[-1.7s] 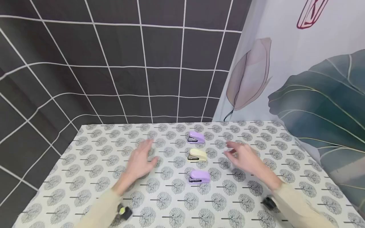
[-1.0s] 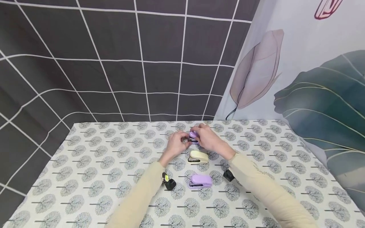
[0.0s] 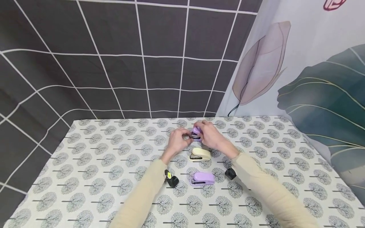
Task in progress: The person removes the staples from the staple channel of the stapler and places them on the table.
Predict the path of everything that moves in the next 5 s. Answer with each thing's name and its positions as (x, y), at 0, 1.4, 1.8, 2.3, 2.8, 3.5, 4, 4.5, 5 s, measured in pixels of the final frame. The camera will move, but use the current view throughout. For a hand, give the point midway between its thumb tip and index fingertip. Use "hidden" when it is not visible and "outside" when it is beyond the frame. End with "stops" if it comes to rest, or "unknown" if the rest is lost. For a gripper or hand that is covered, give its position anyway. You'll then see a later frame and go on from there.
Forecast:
purple mini stapler: (195, 134) (205, 136) (206, 136) (200, 137) stops
right hand: (200, 132) (219, 133) (222, 133) (206, 136) (201, 138) (199, 138) stops

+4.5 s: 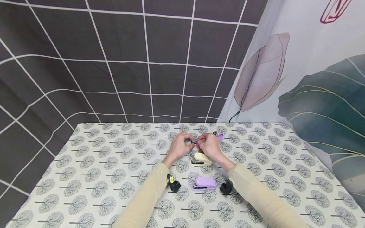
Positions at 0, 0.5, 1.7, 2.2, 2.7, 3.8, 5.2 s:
purple mini stapler: (200, 142) (200, 142) (201, 143) (203, 143) (205, 143) (208, 141) (209, 141)
strip of silver staples: hidden (195, 139) (198, 135) (202, 133) (205, 130) (218, 130) (227, 132)
right hand: (200, 142) (201, 141) (203, 135) (205, 133) (211, 131) (223, 131) (232, 133)

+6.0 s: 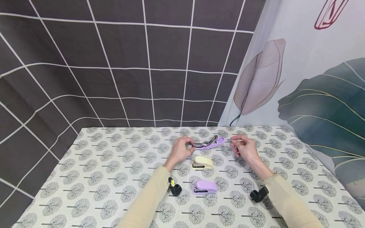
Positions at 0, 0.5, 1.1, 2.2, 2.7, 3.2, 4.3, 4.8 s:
strip of silver staples: (229, 139) (229, 143) (228, 146) stops
right hand: (236, 140) (236, 143) (235, 146) (235, 148) (235, 148) (235, 148) (238, 149) (229, 155)

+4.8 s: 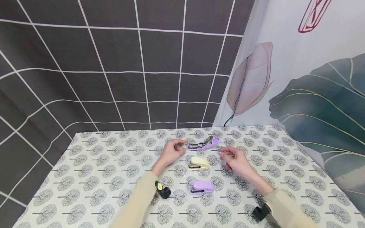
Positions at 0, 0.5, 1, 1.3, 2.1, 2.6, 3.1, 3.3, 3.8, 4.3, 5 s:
pale yellow mini stapler: (198, 163) (197, 163) (195, 163) (195, 163) (196, 161) (200, 162) (202, 162) (202, 162) (204, 162) stops
left hand: (189, 149) (193, 166) stops
right hand: (224, 154) (202, 160) (197, 162) (197, 162) (200, 160) (207, 157) (213, 159) (213, 158) (216, 159) (220, 160) (222, 161)

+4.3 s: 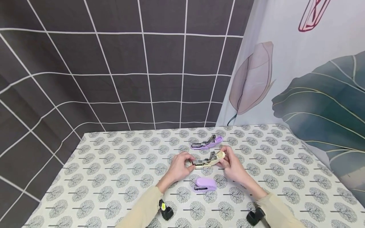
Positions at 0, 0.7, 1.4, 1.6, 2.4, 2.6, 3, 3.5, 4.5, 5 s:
pale yellow mini stapler: (208, 161) (209, 161) (201, 164) (200, 163) (198, 164) stops
right hand: (223, 158) (225, 160) (209, 159) (205, 161) (203, 165) (202, 165) (201, 166) (201, 166) stops

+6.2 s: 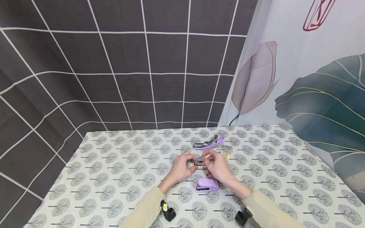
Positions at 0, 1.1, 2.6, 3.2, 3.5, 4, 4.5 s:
pale yellow mini stapler: (200, 165) (204, 164) (209, 162) stops
strip of silver staples: (200, 158) (206, 155) (218, 152) (223, 151) (225, 151) (229, 152) (232, 155)
right hand: (206, 160) (210, 156) (223, 154) (228, 153) (231, 153) (234, 153) (238, 154)

